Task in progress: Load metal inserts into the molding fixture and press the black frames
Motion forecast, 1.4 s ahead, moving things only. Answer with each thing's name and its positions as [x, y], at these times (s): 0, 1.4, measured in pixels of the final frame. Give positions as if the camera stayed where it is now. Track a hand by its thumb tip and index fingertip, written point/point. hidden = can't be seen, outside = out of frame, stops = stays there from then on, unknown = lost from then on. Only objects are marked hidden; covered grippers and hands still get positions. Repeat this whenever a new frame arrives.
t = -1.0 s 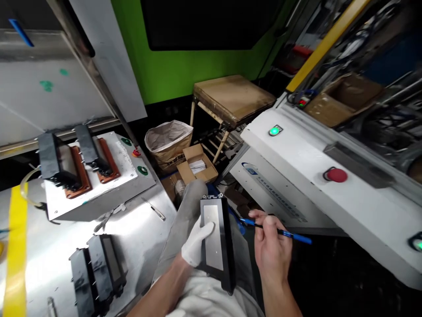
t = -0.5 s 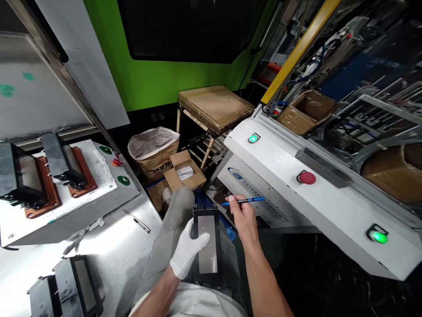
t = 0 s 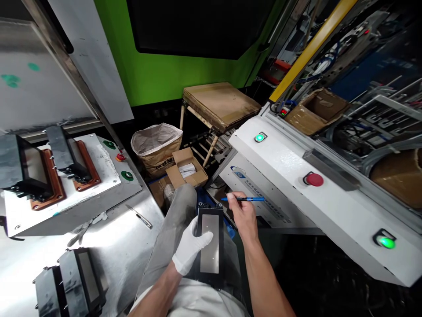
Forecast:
blue marker pen: [243, 199] [224, 277]
black plastic frame with gray panel: [210, 243] [203, 218]
left hand: [213, 232]/[208, 218] [200, 206]/[197, 203]
right hand: [229, 195]/[227, 199] [213, 263]/[207, 260]

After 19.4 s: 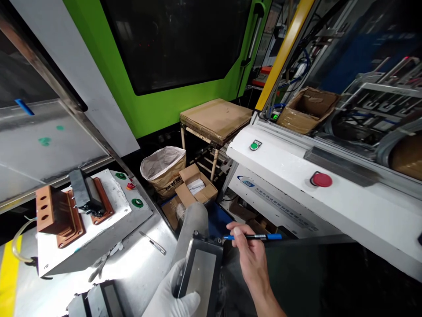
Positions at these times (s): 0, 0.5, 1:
blue marker pen: [253, 237] [254, 240] [250, 302]
black plastic frame with gray panel: hidden [196, 273] [180, 255]
right hand: [236, 229]/[228, 231] [237, 233]/[230, 236] [226, 286]/[222, 296]

